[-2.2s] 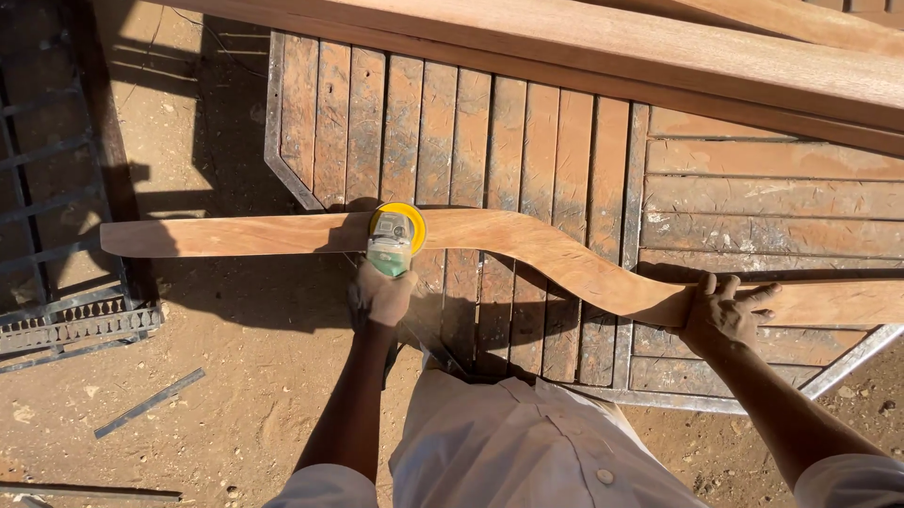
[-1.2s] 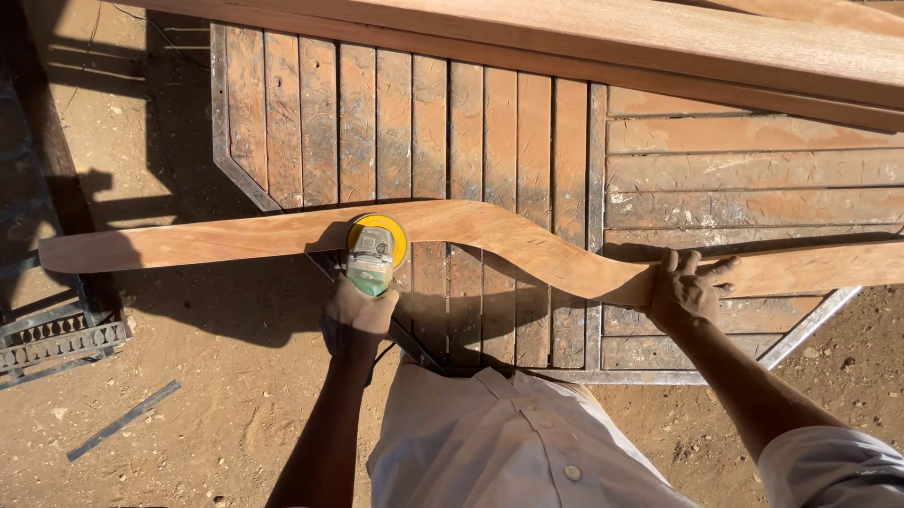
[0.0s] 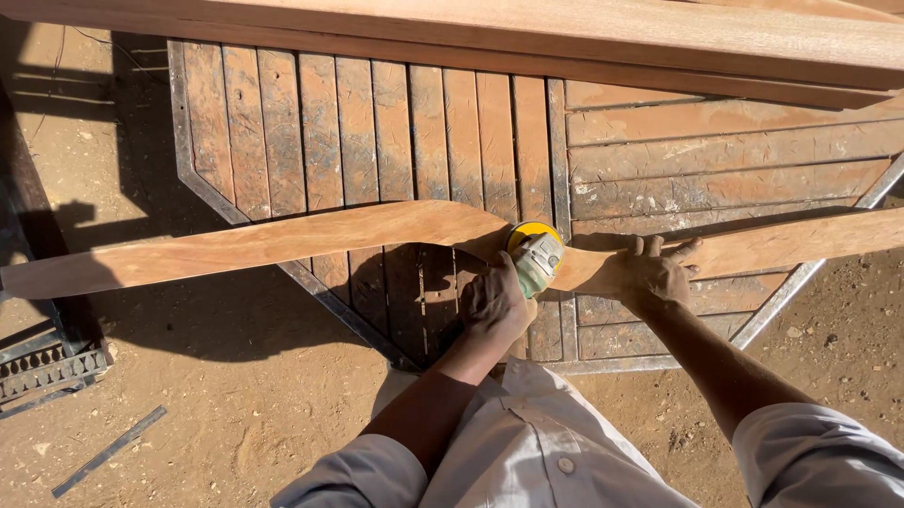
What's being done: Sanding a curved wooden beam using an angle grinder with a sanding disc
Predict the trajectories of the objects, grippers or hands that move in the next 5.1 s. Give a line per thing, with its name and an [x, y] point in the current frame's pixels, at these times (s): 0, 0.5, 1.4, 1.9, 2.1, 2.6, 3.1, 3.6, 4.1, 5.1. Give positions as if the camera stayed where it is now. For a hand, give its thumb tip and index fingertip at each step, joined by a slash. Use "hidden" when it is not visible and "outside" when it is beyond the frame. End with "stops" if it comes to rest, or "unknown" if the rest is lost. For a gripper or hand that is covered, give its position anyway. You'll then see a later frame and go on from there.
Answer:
angle grinder with yellow sanding disc: [531, 272] [335, 245] [371, 244] [518, 252] [531, 266] [301, 250] [530, 277] [228, 302] [494, 266] [383, 285]
left hand: [526, 295]/[505, 262] [360, 268]/[323, 261] [401, 269]/[368, 259] [521, 283]/[483, 238] [531, 292]/[507, 264] [334, 269]/[303, 268] [532, 306]/[503, 267] [270, 314]/[247, 317] [473, 275]/[458, 268] [383, 313]/[356, 282]
right hand: [632, 293]/[646, 258] [614, 273]/[642, 249] [626, 280]/[644, 254] [611, 279]/[645, 245] [626, 280]/[640, 256] [618, 291]/[641, 256] [629, 289]/[644, 259] [619, 300]/[645, 255] [606, 293]/[651, 245] [529, 277]/[563, 238]

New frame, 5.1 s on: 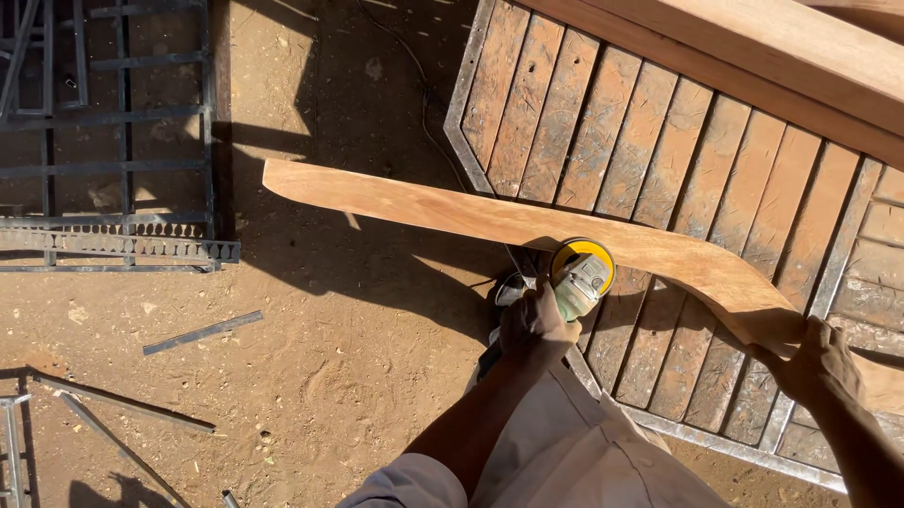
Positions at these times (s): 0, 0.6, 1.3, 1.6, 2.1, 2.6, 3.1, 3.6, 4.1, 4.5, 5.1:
angle grinder with yellow sanding disc: [575, 295] [266, 221] [484, 250] [383, 219] [718, 301] [519, 254] [824, 362] [599, 281] [790, 360] [548, 266] [736, 352]
long S-curved wooden beam: [713, 274] [721, 275] [725, 284] [716, 279] [711, 273] [728, 281] [722, 281] [721, 282] [715, 281] [705, 276] [696, 267]
left hand: [568, 322]/[544, 281] [295, 244]/[253, 235] [497, 282]/[467, 251] [415, 249]/[390, 242] [704, 309]/[683, 276] [545, 286]/[514, 276] [809, 385]/[784, 341] [614, 314]/[589, 291] [779, 383]/[756, 333] [572, 304]/[539, 283] [721, 388]/[698, 326]
right hand: [751, 348]/[802, 322] [754, 351]/[787, 319] [803, 393]/[853, 360] [789, 391]/[828, 375] [819, 408]/[851, 367] [822, 417]/[867, 370] [891, 424]/outside [860, 406]/outside [866, 416]/outside [851, 406]/outside [891, 413]/outside

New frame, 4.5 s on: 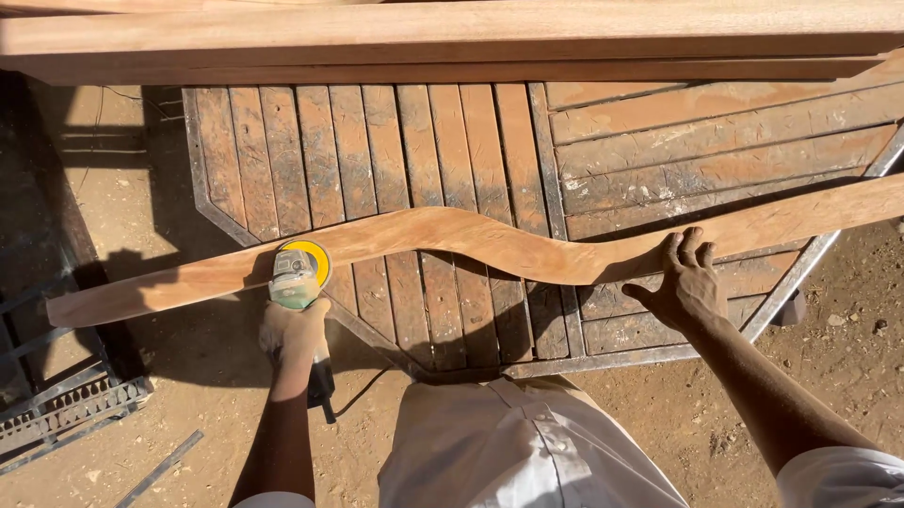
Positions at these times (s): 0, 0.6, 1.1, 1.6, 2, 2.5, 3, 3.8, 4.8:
angle grinder with yellow sanding disc: [295, 289] [535, 283] [386, 317] [386, 327] [394, 308] [644, 256] [421, 318] [464, 314] [418, 348]
long S-curved wooden beam: [472, 233] [459, 229] [394, 234] [378, 233] [382, 233] [395, 228] [389, 232] [388, 238] [372, 234]
left hand: [330, 312]/[303, 306] [535, 321]/[500, 276] [410, 343]/[380, 329] [404, 351]/[375, 343] [419, 324]/[394, 324] [609, 252]/[613, 267] [457, 332]/[419, 337] [499, 330]/[464, 334] [457, 359]/[417, 365]
right hand: [621, 288]/[677, 234] [653, 279]/[690, 206] [594, 285]/[593, 232] [641, 248]/[661, 197] [751, 231]/[782, 177] [772, 234]/[782, 168] [768, 232]/[776, 168] [773, 244]/[774, 167] [766, 236]/[774, 164]

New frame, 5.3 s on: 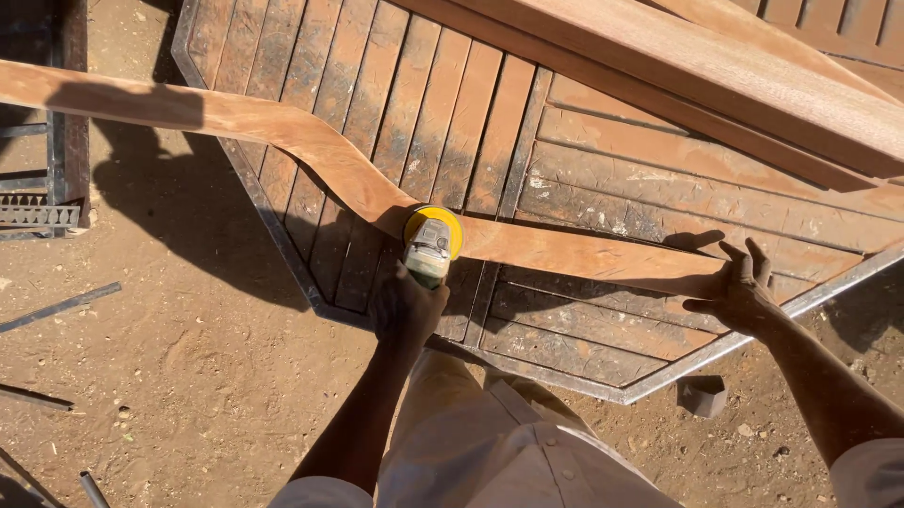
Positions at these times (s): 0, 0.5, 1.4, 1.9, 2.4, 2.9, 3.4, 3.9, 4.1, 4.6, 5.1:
angle grinder with yellow sanding disc: [427, 262] [615, 289] [728, 341] [534, 290] [685, 319] [638, 321] [624, 315] [713, 355] [792, 384] [522, 283] [802, 357]
long S-curved wooden beam: [322, 147] [324, 149] [316, 148] [315, 137] [324, 134] [333, 147] stops
left hand: [438, 290]/[409, 275] [609, 312]/[577, 279] [416, 277]/[425, 193] [398, 237]/[420, 188] [391, 232]/[423, 186] [392, 251]/[421, 191] stops
right hand: [688, 314]/[726, 245] [656, 323]/[632, 313] [681, 315]/[698, 340] [516, 306]/[534, 306] [645, 314]/[667, 333] [603, 326]/[623, 339] [586, 321]/[608, 329] [679, 345]/[693, 366] [747, 361]/[760, 383] [531, 315]/[552, 296] [761, 339]/[768, 356]

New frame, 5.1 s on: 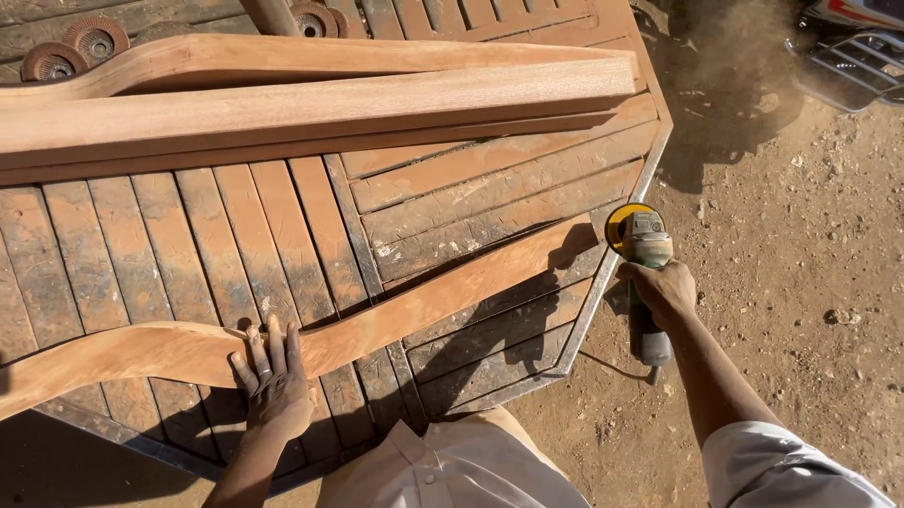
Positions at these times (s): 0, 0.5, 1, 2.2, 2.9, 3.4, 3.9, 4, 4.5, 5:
angle grinder with yellow sanding disc: [648, 268] [426, 343] [638, 273] [567, 295] [627, 292] [426, 338] [635, 259] [630, 272] [604, 284] [558, 304]
right hand: [617, 272]/[629, 280] [457, 337]/[466, 345] [611, 280]/[624, 286] [551, 314]/[565, 310] [597, 297]/[607, 308] [443, 368]/[458, 341] [605, 264]/[618, 264] [599, 276]/[612, 278] [584, 296]/[595, 296] [544, 327]/[559, 316]

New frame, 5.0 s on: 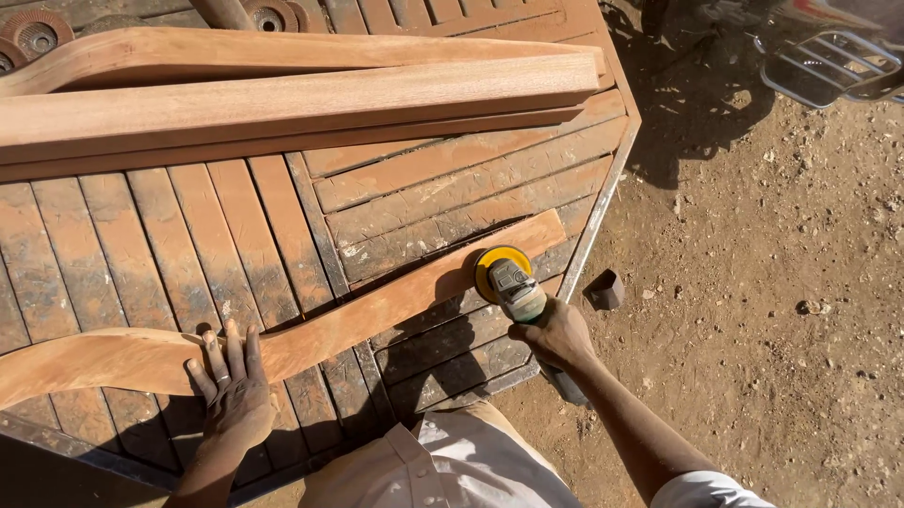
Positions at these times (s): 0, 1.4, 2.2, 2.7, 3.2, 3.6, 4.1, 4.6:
angle grinder with yellow sanding disc: [527, 306] [511, 311] [418, 331] [535, 295] [410, 324] [519, 307] [453, 308] [452, 324]
long S-curved wooden beam: [150, 357] [145, 358] [139, 361] [141, 358] [113, 365] [114, 360] [121, 360] [135, 357]
left hand: [266, 393]/[251, 329] [272, 393]/[251, 328] [277, 396]/[248, 327] [280, 397]/[249, 325] [236, 388]/[186, 346] [238, 378]/[191, 336] [273, 381]/[230, 345] [256, 377]/[233, 343]
right hand: [512, 331]/[528, 319] [494, 335]/[510, 327] [419, 362]/[438, 342] [508, 309]/[533, 309] [399, 354]/[424, 342] [491, 317]/[517, 323] [433, 334]/[453, 330] [434, 353]/[458, 342]

